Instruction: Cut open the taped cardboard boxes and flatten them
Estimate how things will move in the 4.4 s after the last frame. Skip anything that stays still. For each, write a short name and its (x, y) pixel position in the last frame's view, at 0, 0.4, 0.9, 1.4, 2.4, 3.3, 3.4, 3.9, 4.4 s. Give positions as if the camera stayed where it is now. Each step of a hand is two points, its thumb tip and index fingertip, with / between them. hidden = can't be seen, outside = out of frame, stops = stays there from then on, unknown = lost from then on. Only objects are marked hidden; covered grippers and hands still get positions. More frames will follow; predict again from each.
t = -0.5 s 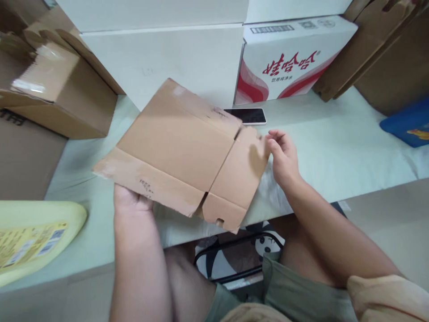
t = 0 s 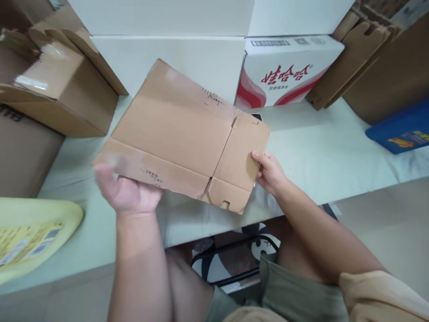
brown cardboard box with open flaps: (188, 139) (260, 100) outside (335, 90) stops
taped brown cardboard box: (62, 92) (62, 92) (62, 92) (62, 92) (62, 92) (193, 174) (194, 172) (201, 176) (202, 173)
left hand: (105, 149)/(132, 138) (124, 150)/(140, 141) (156, 152)/(170, 149) (154, 149)/(167, 152) (80, 173)/(93, 177) (109, 159)/(134, 154) (116, 157)/(138, 155) (154, 152)/(148, 140) (153, 152)/(161, 147)
right hand: (250, 151)/(253, 161) (310, 159)/(315, 158) (414, 130)/(409, 137) unknown

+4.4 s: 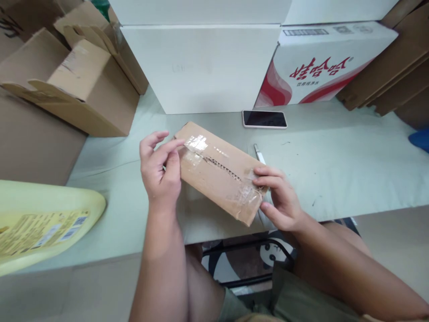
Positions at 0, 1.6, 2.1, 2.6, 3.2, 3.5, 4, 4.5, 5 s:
taped brown cardboard box: (218, 172) (257, 198) (257, 199) (256, 199) (255, 198) stops
white utility knife: (259, 157) (322, 168) (309, 178) (297, 186) (298, 184) (295, 185) (298, 193) (306, 199) (311, 202)
left hand: (177, 148)/(185, 143) (225, 164)/(237, 162) (227, 166)/(230, 158) (225, 165)/(232, 157) (224, 165)/(231, 162) (224, 165)/(222, 165) stops
right hand: (257, 203)/(251, 184) (315, 173)/(300, 164) (280, 176)/(270, 169) (272, 189)/(264, 181) (269, 180)/(263, 176) (269, 183)/(261, 178) (272, 187)/(265, 184) (275, 191)/(270, 190) (279, 195)/(274, 196)

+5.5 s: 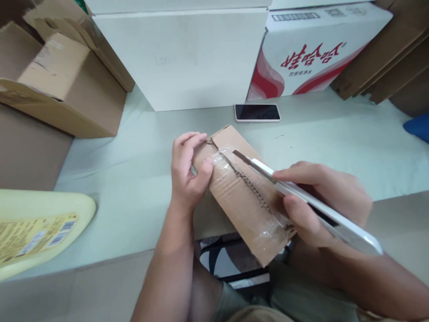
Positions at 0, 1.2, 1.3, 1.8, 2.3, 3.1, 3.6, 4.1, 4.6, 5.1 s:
white utility knife: (310, 202) (278, 192) (282, 194) (286, 199) (300, 203) (313, 195) (301, 194) (299, 193) stops
left hand: (210, 160)/(210, 141) (212, 160)/(211, 143) (212, 159)/(211, 140) (204, 154)/(209, 142) (204, 153)/(209, 142) unknown
right hand: (278, 196)/(268, 192) (256, 188)/(245, 180) (258, 192)/(249, 181) (264, 190)/(253, 187) (270, 193)/(264, 194) (289, 191)/(274, 185) (272, 188)/(261, 183) (269, 189)/(258, 181) stops

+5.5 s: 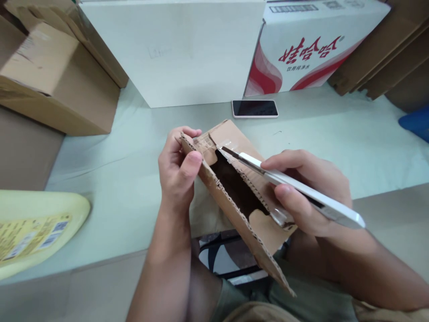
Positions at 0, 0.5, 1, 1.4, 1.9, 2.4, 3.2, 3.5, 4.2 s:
taped brown cardboard box: (240, 197) (238, 199) (222, 183) (210, 171) (201, 168) (215, 127) (239, 173) (243, 178) (236, 189)
white utility knife: (296, 186) (293, 186) (309, 138) (279, 157) (261, 160) (287, 156) (304, 147) (279, 161) (270, 167)
left hand: (191, 152)/(197, 149) (191, 154)/(189, 156) unknown
right hand: (267, 185)/(258, 176) (262, 186)/(256, 176) (305, 135)/(297, 127) (268, 181)/(264, 156) (252, 185)/(246, 158) (267, 165)/(267, 141) (283, 177)/(292, 151) (261, 189)/(265, 173) (258, 186)/(254, 177)

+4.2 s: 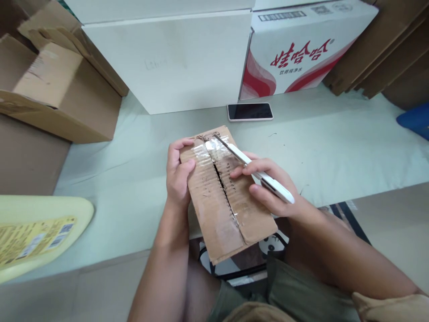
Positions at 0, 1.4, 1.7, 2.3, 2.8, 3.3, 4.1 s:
white utility knife: (257, 171) (258, 177) (250, 175) (254, 177) (255, 176) (267, 183) (268, 184)
left hand: (195, 158)/(190, 145) (192, 162)/(204, 152) (192, 161)/(203, 152) (192, 162)/(204, 153) (191, 163)/(203, 153) (192, 162)/(203, 153) (190, 164)/(192, 150)
right hand: (246, 189)/(241, 181) (231, 171)/(233, 165) (228, 173)/(229, 167) (232, 171)/(230, 167) (229, 171)/(231, 167) (244, 173)/(243, 173) (244, 174)/(244, 173)

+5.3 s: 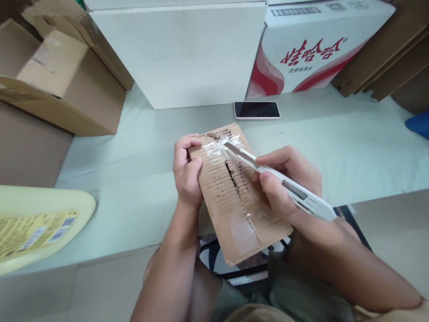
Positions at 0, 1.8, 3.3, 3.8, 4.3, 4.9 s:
taped brown cardboard box: (239, 192) (231, 186) (231, 164) (237, 161) (239, 160) (250, 153)
white utility knife: (283, 182) (306, 165) (294, 174) (294, 174) (300, 155) (308, 132)
left hand: (198, 159)/(199, 146) (194, 157)/(188, 145) (213, 161)/(205, 156) (221, 162)/(223, 146) (222, 164)/(224, 145) (230, 154)/(240, 144)
right hand: (255, 171)/(256, 170) (282, 157)/(275, 157) (249, 155)/(248, 154) unknown

